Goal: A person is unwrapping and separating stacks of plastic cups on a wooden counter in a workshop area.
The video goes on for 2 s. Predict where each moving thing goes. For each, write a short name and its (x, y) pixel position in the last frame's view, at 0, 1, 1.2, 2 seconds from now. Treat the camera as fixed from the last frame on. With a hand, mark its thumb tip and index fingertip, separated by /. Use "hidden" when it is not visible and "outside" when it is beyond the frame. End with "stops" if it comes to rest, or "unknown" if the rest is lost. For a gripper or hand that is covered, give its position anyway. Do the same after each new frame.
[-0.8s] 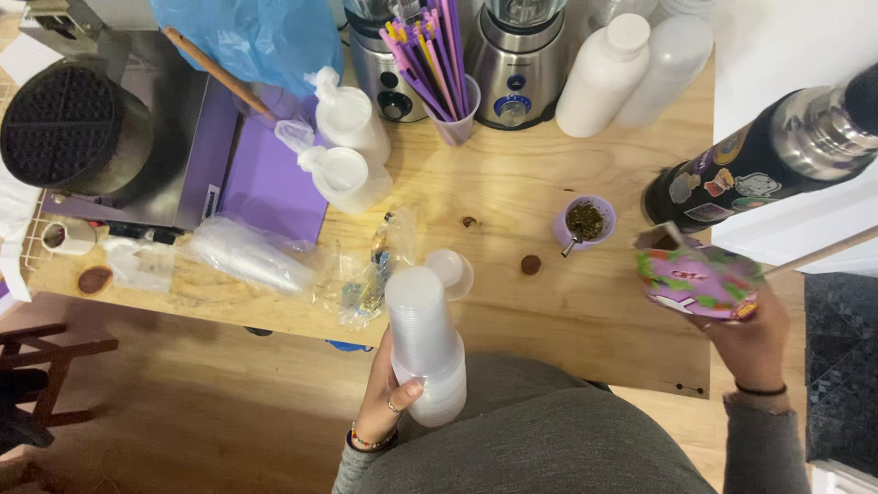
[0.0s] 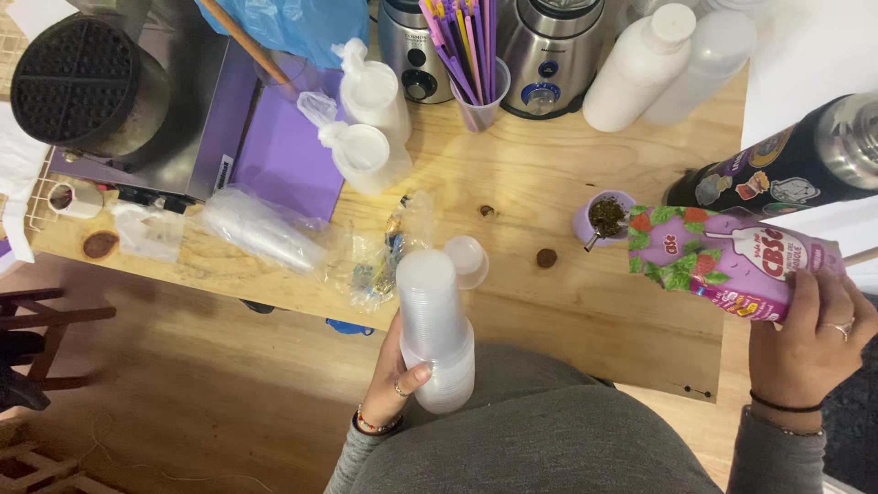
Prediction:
right hand: (784, 281)/(804, 280) (799, 267)/(812, 267) stops

